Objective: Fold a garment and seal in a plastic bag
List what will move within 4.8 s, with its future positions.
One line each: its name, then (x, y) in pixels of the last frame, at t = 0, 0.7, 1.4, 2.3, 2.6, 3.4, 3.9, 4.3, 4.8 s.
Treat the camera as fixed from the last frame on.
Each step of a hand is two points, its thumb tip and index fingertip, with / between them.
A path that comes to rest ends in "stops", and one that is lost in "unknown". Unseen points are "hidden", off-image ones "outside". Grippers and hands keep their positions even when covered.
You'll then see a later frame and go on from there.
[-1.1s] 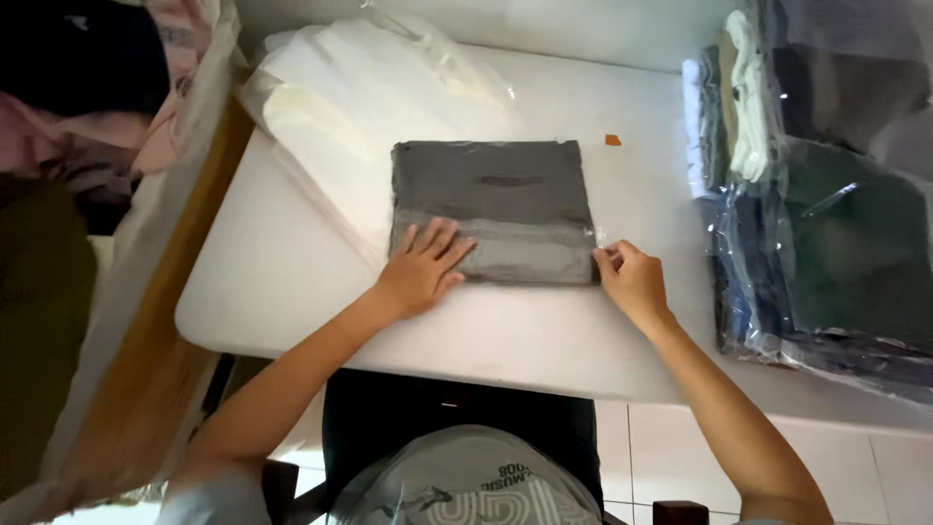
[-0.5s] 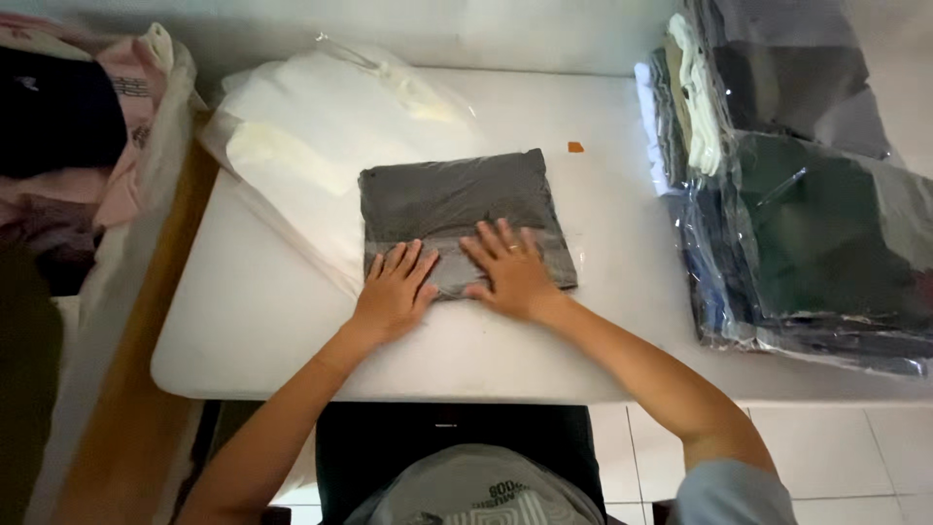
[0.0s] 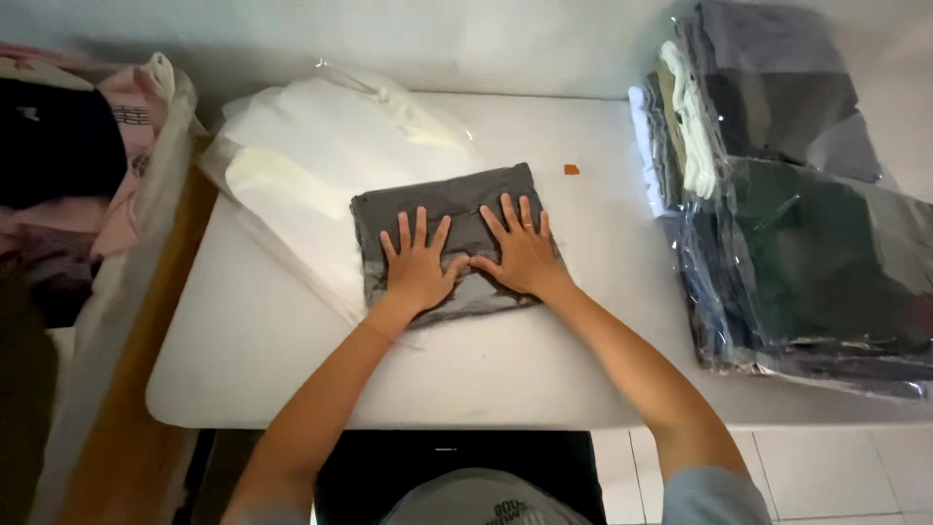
dark gray garment in clear plastic bag: (455, 242) (455, 242) (453, 245) (454, 250) (453, 247) (478, 262) (473, 309) (512, 265) (819, 115)
left hand: (466, 257)/(445, 220) (465, 257)/(445, 225) (461, 253)/(443, 225) (362, 335)/(385, 298) (375, 345)/(382, 290) (338, 184)/(326, 235) (399, 283)/(381, 277) (408, 237)/(386, 222) (679, 126)/(649, 135)
right hand: (470, 261)/(483, 210) (469, 261)/(480, 216) (471, 259)/(480, 216) (572, 305)/(558, 276) (559, 279)/(560, 273) (605, 136)/(604, 171) (550, 257)/(564, 266) (646, 213)/(666, 230) outside

